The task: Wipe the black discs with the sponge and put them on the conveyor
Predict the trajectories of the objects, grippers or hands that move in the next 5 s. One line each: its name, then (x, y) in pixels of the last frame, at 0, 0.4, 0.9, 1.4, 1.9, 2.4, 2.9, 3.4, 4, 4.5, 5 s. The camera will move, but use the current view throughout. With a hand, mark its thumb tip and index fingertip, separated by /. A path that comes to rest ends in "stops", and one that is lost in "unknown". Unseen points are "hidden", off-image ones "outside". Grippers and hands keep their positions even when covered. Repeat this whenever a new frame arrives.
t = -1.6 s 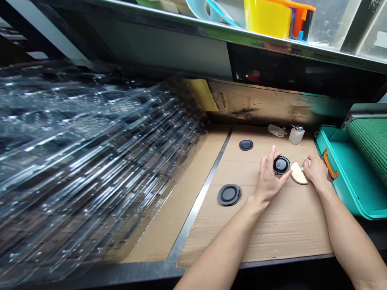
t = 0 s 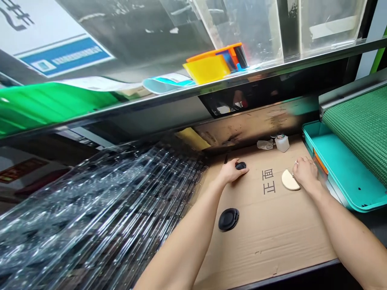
black round disc: hidden outside outside (383, 100) (257, 179) (261, 177) (264, 175) (264, 176) (263, 176) (257, 176) (261, 176)
cream half-round sponge: (290, 180) (290, 180) (290, 180) (290, 180) (284, 179) (264, 178) (263, 169) (264, 170) (275, 166) (273, 175) (258, 183)
left hand: (248, 169)/(239, 160) (248, 169)/(243, 160) (381, 99)/(383, 89) (381, 102)/(381, 94) (257, 172)/(258, 172) (261, 172)/(266, 169) (260, 170)/(266, 167) (260, 171)/(266, 168) (257, 171)/(264, 168) (250, 171)/(256, 166) (255, 170)/(262, 166)
right hand: (298, 164)/(298, 163) (296, 164)/(297, 163) (291, 168)/(293, 163) (297, 165)/(294, 162) (282, 183)/(285, 175) (264, 185)/(264, 174) (267, 178)/(265, 170) (269, 180)/(266, 172) (280, 169)/(279, 162) (280, 178)/(279, 164) (268, 178)/(270, 175)

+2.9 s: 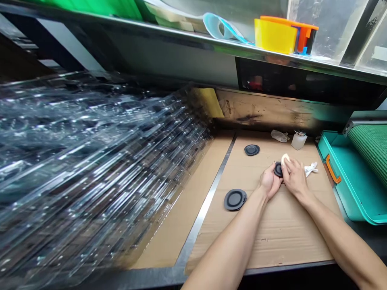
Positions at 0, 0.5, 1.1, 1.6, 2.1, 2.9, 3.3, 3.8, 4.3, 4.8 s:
black round disc: (279, 169) (279, 170) (278, 169) (272, 167) (277, 169) (280, 170) (279, 171) (268, 166) (279, 171) (280, 171)
cream half-round sponge: (285, 163) (286, 164) (297, 164) (293, 172) (285, 175) (288, 167) (282, 168) (288, 181) (295, 196) (295, 196)
small white cloth: (311, 169) (311, 169) (311, 169) (311, 169) (311, 169) (311, 169) (311, 169) (311, 169) (297, 169) (278, 183)
left hand: (275, 163)/(284, 161) (275, 163)/(283, 163) (272, 162)/(280, 162) (265, 160)/(273, 158) (271, 161)/(280, 159) (273, 163)/(283, 162) (276, 164)/(286, 162) (261, 160)/(271, 157) (272, 163)/(282, 163) (274, 163)/(283, 163)
right hand: (282, 172)/(280, 164) (283, 175)/(281, 167) (295, 168)/(294, 161) (290, 176)/(293, 162) (285, 173)/(284, 170) (287, 169)/(286, 165) (284, 167)/(286, 159) unknown

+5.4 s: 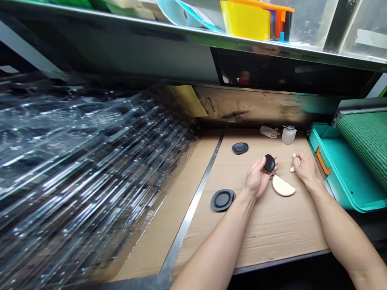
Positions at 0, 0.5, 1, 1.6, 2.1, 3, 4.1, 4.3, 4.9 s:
black round disc: (269, 164) (279, 169) (274, 167) (273, 166) (269, 166) (202, 206) (266, 179) stops
small white cloth: (294, 162) (295, 162) (294, 163) (275, 183) (291, 165) (295, 166) (276, 176) (276, 177) (271, 176)
left hand: (267, 159)/(270, 154) (289, 176)/(270, 150) (279, 165)/(275, 154) (267, 158)/(277, 160) (265, 158)/(272, 158) (216, 201)/(210, 195) (267, 177)/(269, 170) stops
right hand: (297, 158)/(296, 159) (297, 158)/(296, 158) (295, 158)/(295, 159) (274, 172)/(272, 174) (293, 158)/(293, 161) (294, 159)/(293, 161) (272, 175)/(269, 173) (274, 177)/(272, 177) (274, 176)/(272, 177)

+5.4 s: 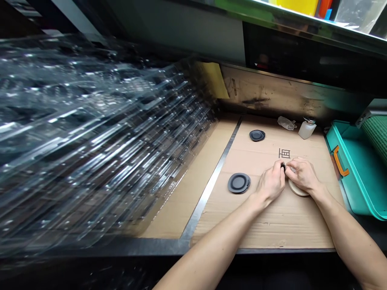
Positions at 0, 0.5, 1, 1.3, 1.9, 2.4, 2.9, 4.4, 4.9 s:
black round disc: (282, 168) (284, 168) (286, 170) (284, 169) (222, 181) (241, 183) (241, 180) hidden hidden
small white cloth: hidden hidden hidden hidden (308, 161) (308, 162) (309, 161) (323, 166) (323, 166)
left hand: (282, 169)/(284, 162) (284, 171)/(285, 162) (284, 172)/(286, 163) (283, 169)/(285, 161) (234, 175)/(231, 170) (250, 188)/(247, 171) (248, 189)/(250, 175) outside outside
right hand: (288, 167)/(287, 171) (288, 169)/(288, 174) (289, 169)/(290, 175) (292, 167)/(290, 170) (306, 159)/(304, 159) stops

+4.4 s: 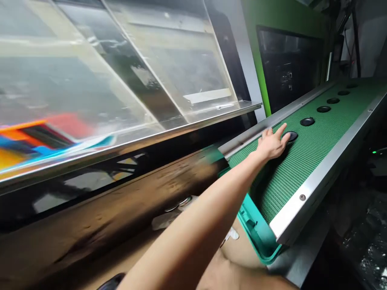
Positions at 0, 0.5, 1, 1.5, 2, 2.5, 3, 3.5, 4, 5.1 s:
black round disc: (290, 136) (225, 173) (148, 288) (162, 276) (159, 279) (161, 277) (164, 270) (166, 273) (167, 274) (170, 272)
cream half-round sponge: hidden hidden (187, 257) (153, 280) (147, 283) (160, 267) (176, 260) outside outside (167, 269)
left hand: (288, 137)/(286, 132) (228, 172)/(226, 165) (147, 280)/(153, 270) (151, 271)/(164, 257) (154, 268)/(174, 248) (153, 268)/(168, 256) (151, 268)/(165, 255) (154, 267)/(169, 255) (158, 265)/(170, 259) (162, 265)/(174, 256)

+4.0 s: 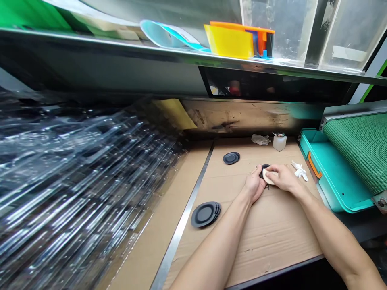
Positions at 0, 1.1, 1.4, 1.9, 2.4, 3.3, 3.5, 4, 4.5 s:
black round disc: (265, 171) (266, 171) (264, 171) (266, 173) (255, 168) (266, 170) (265, 170) (270, 169) (265, 170)
cream half-round sponge: (268, 176) (269, 168) (267, 168) (270, 169) (275, 172) hidden hidden hidden hidden
small white cloth: (299, 170) (299, 170) (299, 170) (299, 170) (299, 170) (266, 176) (266, 174) (271, 181) (277, 168)
left hand: (262, 163)/(268, 164) (262, 164)/(270, 164) (263, 164)/(272, 163) (264, 165)/(272, 164) (248, 164)/(257, 160) (261, 165)/(270, 162) (259, 165)/(268, 162) (265, 165)/(276, 162) (259, 165)/(269, 162)
right hand: (267, 172)/(264, 170) (270, 165)/(274, 155) (269, 167)/(274, 155) (271, 166)/(276, 156) (282, 164)/(283, 169) (269, 174)/(266, 174) (269, 175)/(267, 174) (268, 174)/(266, 175) (278, 166)/(278, 169)

